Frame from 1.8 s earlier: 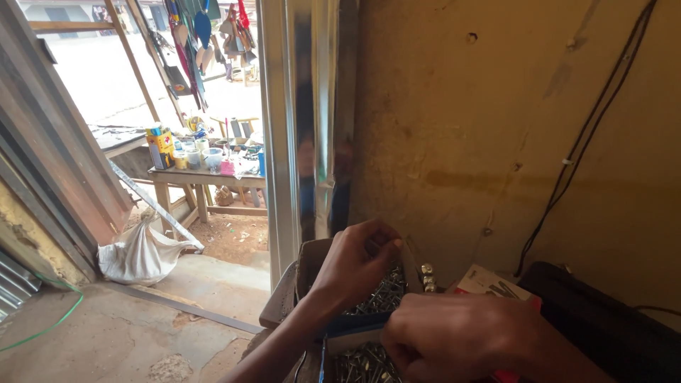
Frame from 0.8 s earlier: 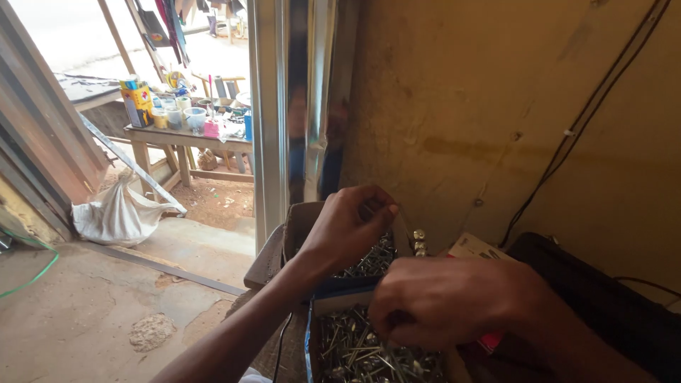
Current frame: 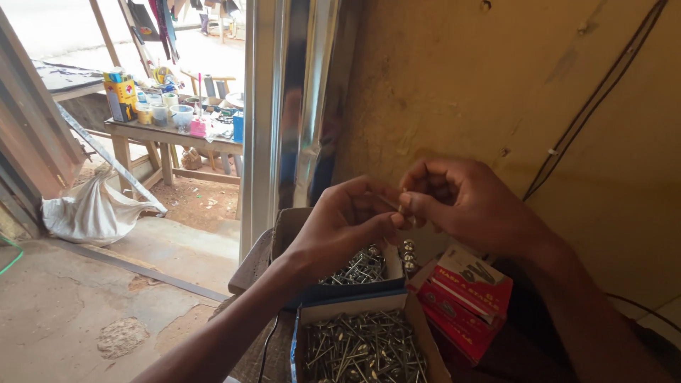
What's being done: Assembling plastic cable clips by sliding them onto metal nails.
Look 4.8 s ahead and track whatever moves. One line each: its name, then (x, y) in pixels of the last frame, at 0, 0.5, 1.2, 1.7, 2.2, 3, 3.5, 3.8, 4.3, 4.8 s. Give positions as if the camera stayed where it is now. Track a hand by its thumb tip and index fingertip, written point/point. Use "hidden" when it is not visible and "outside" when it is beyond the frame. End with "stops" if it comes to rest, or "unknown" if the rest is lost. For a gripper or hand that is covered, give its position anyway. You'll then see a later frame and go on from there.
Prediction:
metal nail: (389, 203) (372, 190) (389, 218) (401, 237) (401, 242) (402, 241) (407, 247) (408, 249) (409, 257) (412, 253)
left hand: (397, 220)/(401, 205) (368, 185)/(376, 193) (378, 196)/(373, 185) (383, 203)/(381, 199) (384, 205)/(382, 203) (386, 207)/(384, 205) stops
right hand: (407, 204)/(405, 201) (381, 211)/(382, 189) (408, 215)/(404, 204) (401, 229)/(399, 226) (399, 231)/(398, 228) (400, 232)/(399, 228) (404, 244)/(407, 244) (402, 241)/(408, 249) (404, 253)/(406, 257) (407, 246)/(409, 253)

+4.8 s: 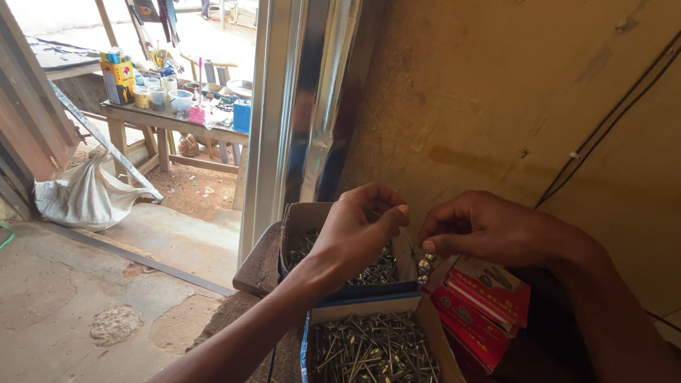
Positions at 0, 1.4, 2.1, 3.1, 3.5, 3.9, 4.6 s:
metal nail: hidden hidden hidden hidden (450, 362) (442, 206) (431, 224)
left hand: (403, 211)/(402, 209) (435, 253)/(415, 193) (422, 257)/(415, 196) (434, 337)/(421, 334) (439, 343)/(436, 347) (416, 199)/(414, 204) (404, 212)/(400, 206)
right hand: (423, 247)/(423, 255) (426, 250)/(419, 246) (428, 250)/(426, 244) (462, 222)/(454, 209) (458, 242)/(442, 230) (465, 200)/(444, 208) (429, 221)/(427, 223)

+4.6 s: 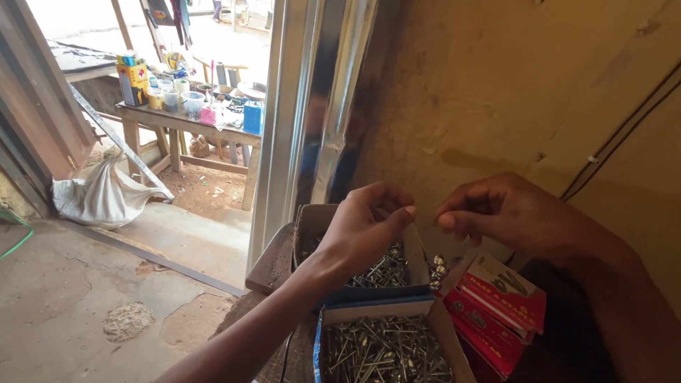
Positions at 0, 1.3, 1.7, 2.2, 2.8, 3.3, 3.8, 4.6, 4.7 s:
metal nail: (439, 223) (438, 247) (438, 247) (434, 251) hidden hidden hidden hidden hidden
left hand: (412, 211)/(408, 206) (411, 214)/(406, 207) (413, 216)/(408, 211) (414, 218)/(409, 213) (444, 256)/(449, 258) (426, 366)/(438, 362) (427, 364)/(427, 363) (403, 212)/(399, 208) (388, 219)/(399, 204)
right hand: (438, 220)/(435, 223) (433, 237)/(431, 251) (434, 236)/(430, 250) (434, 244)/(433, 259) (453, 233)/(441, 229) (470, 226)/(453, 219) (472, 232)/(452, 221) (443, 209)/(432, 214) (440, 220)/(431, 225)

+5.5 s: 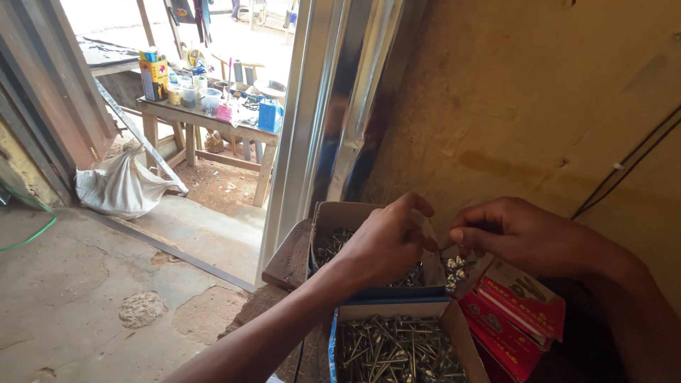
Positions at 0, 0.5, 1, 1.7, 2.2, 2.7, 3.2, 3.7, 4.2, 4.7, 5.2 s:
left hand: (411, 239)/(427, 213) (410, 239)/(428, 216) (411, 239)/(429, 217) (430, 238)/(434, 220) (426, 239)/(432, 229) (432, 242)/(433, 235) (416, 176)/(408, 145) (384, 159)/(366, 141) (398, 177)/(369, 147) (398, 179)/(388, 156) (392, 168)/(394, 161)
right hand: (450, 236)/(448, 250) (451, 238)/(454, 251) (451, 243)/(452, 256) (461, 238)/(447, 243) (455, 247)/(451, 249) (459, 250)/(457, 256) (536, 142)/(513, 109) (545, 120)/(506, 118) (534, 134)/(516, 111) (486, 185)/(467, 150) (507, 164)/(477, 153)

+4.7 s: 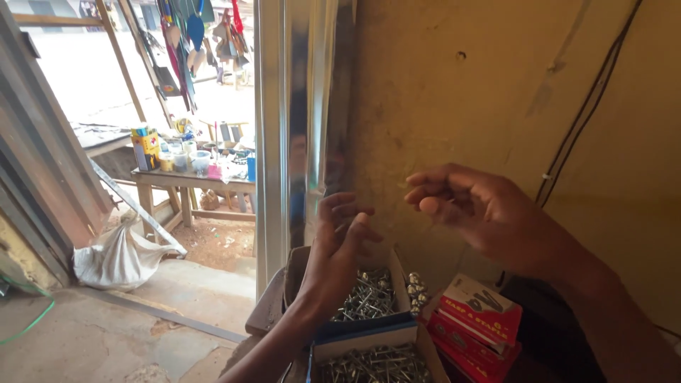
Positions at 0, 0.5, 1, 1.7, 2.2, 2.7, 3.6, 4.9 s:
metal nail: hidden hidden hidden hidden hidden hidden (409, 338) (422, 237)
left hand: (361, 217)/(352, 197) (355, 208)/(359, 201) (445, 294)/(415, 259) (438, 291)/(415, 285) (409, 247)/(403, 248) (402, 253)/(400, 244) (363, 215)/(374, 217) (367, 221)/(378, 222)
right hand: (431, 214)/(413, 185) (445, 194)/(425, 185) (441, 195)/(426, 206) (434, 208)/(425, 222) (429, 224)/(421, 221) (407, 308)/(393, 295) (428, 334)/(431, 324) (428, 225)/(418, 236)

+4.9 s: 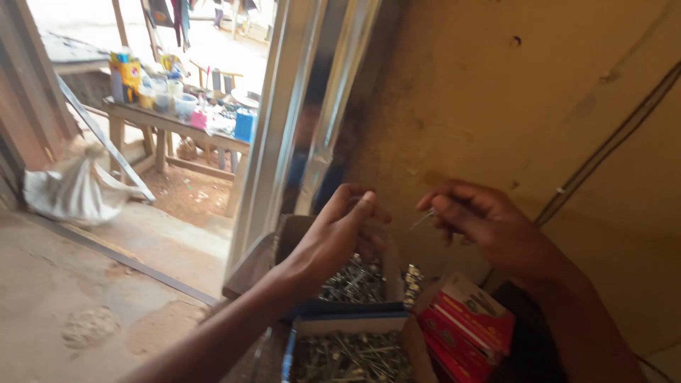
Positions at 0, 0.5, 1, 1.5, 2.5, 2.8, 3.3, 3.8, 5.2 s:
metal nail: (422, 219) (409, 239) (412, 241) (411, 247) (406, 261) (408, 257) hidden hidden hidden
left hand: (367, 195)/(375, 199) (360, 192)/(367, 191) (364, 193)/(372, 196) (365, 196)/(374, 198) (366, 198)/(377, 204) (368, 198)/(378, 204) (391, 224)/(390, 228) (392, 225)/(389, 233) (389, 224)/(391, 211)
right hand: (431, 208)/(417, 217) (410, 229)/(407, 247) (412, 233)/(413, 251) (412, 236)/(416, 255) (405, 254)/(402, 262) (407, 250)/(405, 262) (420, 237)/(416, 235) (382, 356)/(362, 354) (409, 224)/(400, 202)

